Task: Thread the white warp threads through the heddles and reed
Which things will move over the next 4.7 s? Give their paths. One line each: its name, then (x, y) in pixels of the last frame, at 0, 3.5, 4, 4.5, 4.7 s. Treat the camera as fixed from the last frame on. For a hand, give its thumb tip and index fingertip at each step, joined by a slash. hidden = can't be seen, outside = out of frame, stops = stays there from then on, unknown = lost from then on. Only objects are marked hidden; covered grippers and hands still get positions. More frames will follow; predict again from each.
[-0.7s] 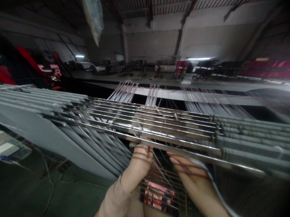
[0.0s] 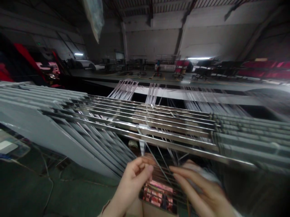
yellow threading hook: (189, 208) hidden (122, 189) (192, 201) (192, 191)

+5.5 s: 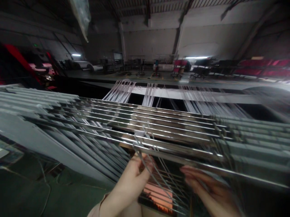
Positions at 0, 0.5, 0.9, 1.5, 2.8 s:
yellow threading hook: (190, 208) outside outside outside hidden
bundle of white warp threads: (217, 180) (212, 182) (210, 187) (206, 189) (214, 201)
small bunch of metal heddles: (152, 166) (154, 168) (153, 169) (153, 169) (162, 165)
left hand: (151, 162)/(153, 157) (156, 177)/(161, 174) (145, 164)/(152, 161) (153, 187)/(160, 193) (146, 176)/(150, 161)
right hand: (188, 175)/(182, 171) (171, 174)/(168, 175) (177, 186)/(168, 180) (166, 180)/(158, 177) (176, 193)/(174, 194)

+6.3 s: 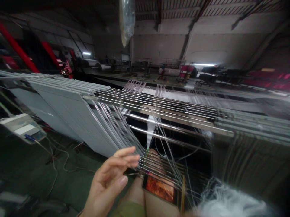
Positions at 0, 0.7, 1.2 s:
left hand: (127, 169)/(128, 164) (165, 169)/(168, 163) (141, 201)/(143, 210)

